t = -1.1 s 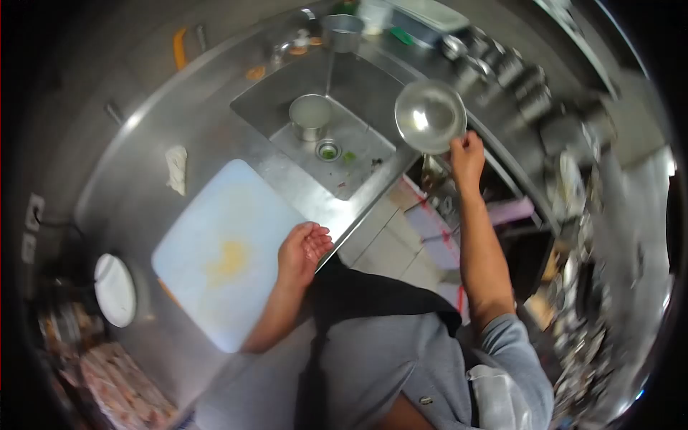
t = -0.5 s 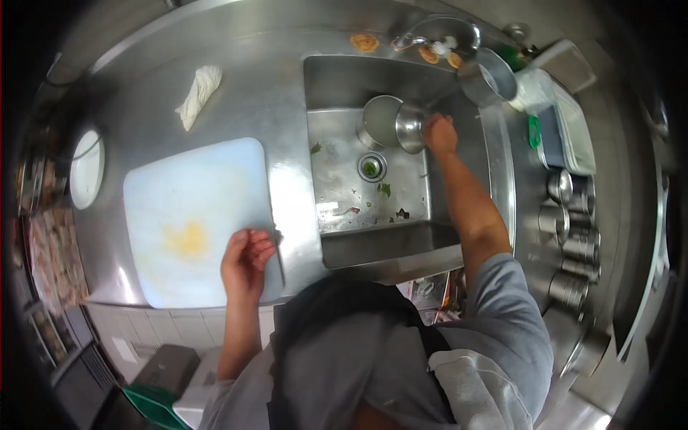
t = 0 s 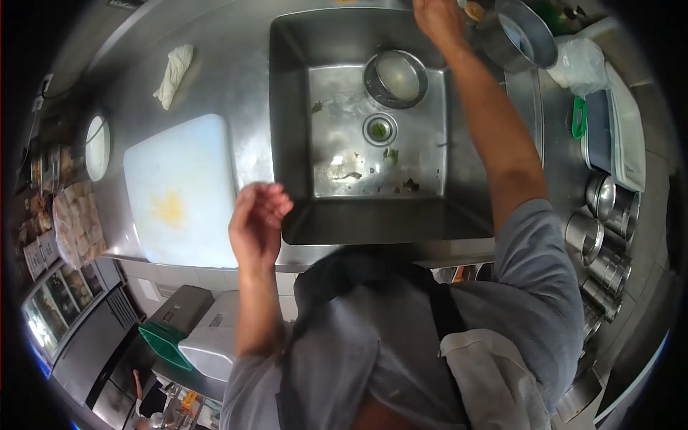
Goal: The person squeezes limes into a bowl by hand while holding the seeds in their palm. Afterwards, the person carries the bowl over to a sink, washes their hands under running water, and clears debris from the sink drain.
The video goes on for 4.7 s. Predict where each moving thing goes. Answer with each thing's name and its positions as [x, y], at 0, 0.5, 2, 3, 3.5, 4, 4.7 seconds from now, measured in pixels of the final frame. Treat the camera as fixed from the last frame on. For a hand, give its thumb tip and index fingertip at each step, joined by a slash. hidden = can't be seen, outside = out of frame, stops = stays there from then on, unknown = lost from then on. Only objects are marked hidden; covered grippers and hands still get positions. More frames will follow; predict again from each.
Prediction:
left hand: [247, 192]/[262, 187] [447, 21]/[458, 25] [420, 8]/[426, 7] [299, 121]/[288, 101] [298, 116]/[288, 99] [294, 115]/[290, 98] [291, 121]/[285, 105]
right hand: outside [441, 27]/[447, 17] outside outside/[436, 4] [422, 103]/[427, 98] [426, 139]/[431, 137] [409, 168]/[403, 171]

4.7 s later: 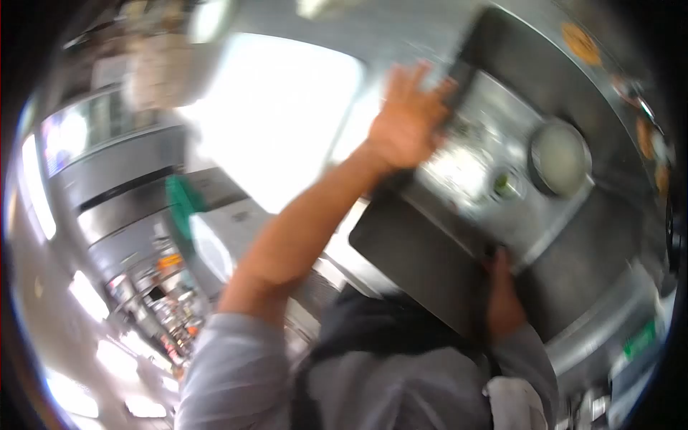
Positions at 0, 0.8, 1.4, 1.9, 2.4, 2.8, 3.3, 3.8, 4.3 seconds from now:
green vegetable scraps: [503, 220] [503, 220] [503, 220] [503, 220] [503, 220] [503, 220] [503, 220] [495, 200] hidden
dark green leaf scrap: [467, 131] [467, 131] [467, 131] [467, 131] [467, 131] [468, 143] [469, 153] stops
right hand: [499, 239]/[493, 235] [453, 187]/[454, 184] [473, 144]/[478, 131] [501, 184]/[503, 175] [488, 180]/[489, 177] [469, 152]/[469, 138] [507, 256]/[509, 260] [482, 207]/[483, 209] [475, 168]/[476, 161]

